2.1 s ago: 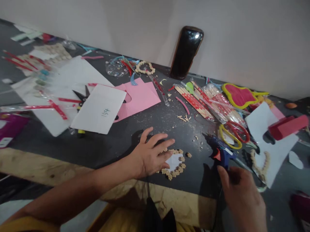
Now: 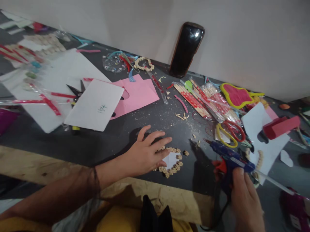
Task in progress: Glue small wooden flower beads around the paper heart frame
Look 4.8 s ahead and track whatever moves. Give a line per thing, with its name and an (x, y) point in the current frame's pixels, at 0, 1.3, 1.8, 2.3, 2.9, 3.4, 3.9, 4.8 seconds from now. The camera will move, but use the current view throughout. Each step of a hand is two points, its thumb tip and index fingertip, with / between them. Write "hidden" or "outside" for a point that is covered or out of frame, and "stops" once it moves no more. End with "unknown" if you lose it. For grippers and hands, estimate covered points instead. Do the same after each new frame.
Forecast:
blue hot glue gun: (232, 159) (222, 153) (222, 153) (222, 153) (222, 153) (222, 153) (222, 153) (222, 156)
right hand: (233, 167)/(219, 168) (181, 151)/(179, 149) (186, 156)/(185, 153) (185, 153)/(184, 150) (185, 153)/(184, 150) (184, 153)/(184, 152) (201, 162)/(206, 157) (222, 166)/(226, 167)

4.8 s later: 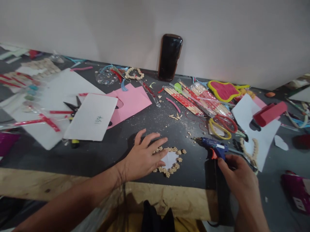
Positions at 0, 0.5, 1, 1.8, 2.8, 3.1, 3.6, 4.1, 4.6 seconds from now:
blue hot glue gun: (217, 148) (232, 157) (227, 166) (205, 173) (227, 156) (223, 152) stops
right hand: (218, 158)/(223, 158) (230, 161)/(226, 160) (220, 177)/(215, 172) (199, 186)/(195, 179) (228, 163)/(229, 173) (198, 158)/(195, 152) (183, 151)/(180, 150) stops

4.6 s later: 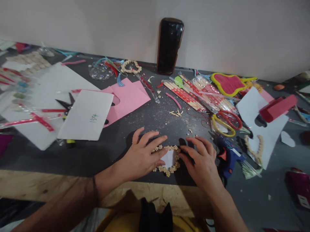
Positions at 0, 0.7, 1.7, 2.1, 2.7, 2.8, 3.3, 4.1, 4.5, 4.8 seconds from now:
small wooden flower bead: (179, 150) (176, 149) (172, 148) (169, 148) (171, 149) (171, 149) (176, 148) stops
right hand: (183, 151)/(181, 148) (182, 149)/(177, 146) (175, 149)/(174, 144) (173, 148)/(171, 146) (176, 150)/(173, 144) (175, 150)/(172, 144) (180, 149)/(178, 144) (179, 148)/(175, 148) (180, 149)/(176, 147) (183, 148)/(178, 145)

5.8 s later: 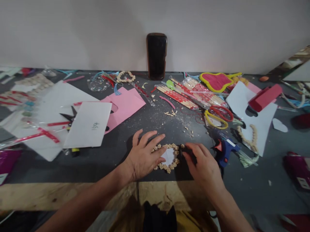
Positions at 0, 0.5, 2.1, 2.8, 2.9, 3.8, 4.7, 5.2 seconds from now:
blue hot glue gun: (226, 147) (226, 147) (258, 177) (205, 168) (204, 168) (205, 167) (224, 149) (221, 145)
small wooden flower bead: (183, 146) (187, 160) (178, 178) stops
right hand: (188, 151)/(186, 145) (189, 160)/(184, 158) (243, 182)/(229, 172) (200, 174)/(197, 171) (199, 173)/(196, 172) (199, 173)/(198, 173) (228, 147)/(220, 157) (178, 156)/(183, 155)

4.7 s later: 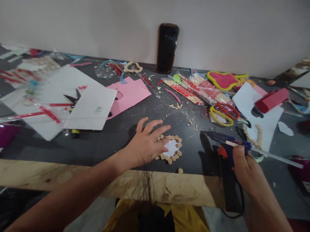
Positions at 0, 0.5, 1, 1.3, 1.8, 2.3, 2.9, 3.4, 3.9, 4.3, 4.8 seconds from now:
right hand: (233, 142)/(224, 154) (181, 148)/(186, 148) (182, 144)/(184, 145) (183, 143)/(185, 143) (181, 143)/(184, 143) (182, 143)/(181, 140) (184, 144)/(182, 139) (181, 143)/(181, 141) (182, 144)/(183, 145) (182, 144)/(182, 139) (181, 142)/(179, 140)

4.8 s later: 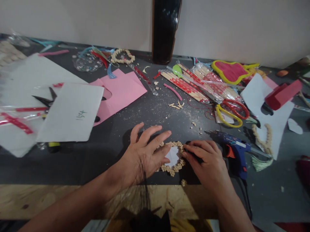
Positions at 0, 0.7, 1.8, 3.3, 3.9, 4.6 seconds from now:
left hand: (168, 156)/(169, 147) (169, 153)/(171, 147) (160, 145)/(169, 138) (183, 145)/(186, 148) (176, 164)/(186, 155) (175, 163)/(184, 154)
right hand: (185, 150)/(182, 146) (184, 152)/(184, 144) (201, 193)/(198, 192) (197, 168)/(192, 160) (202, 170)/(195, 163) (197, 170)/(194, 163)

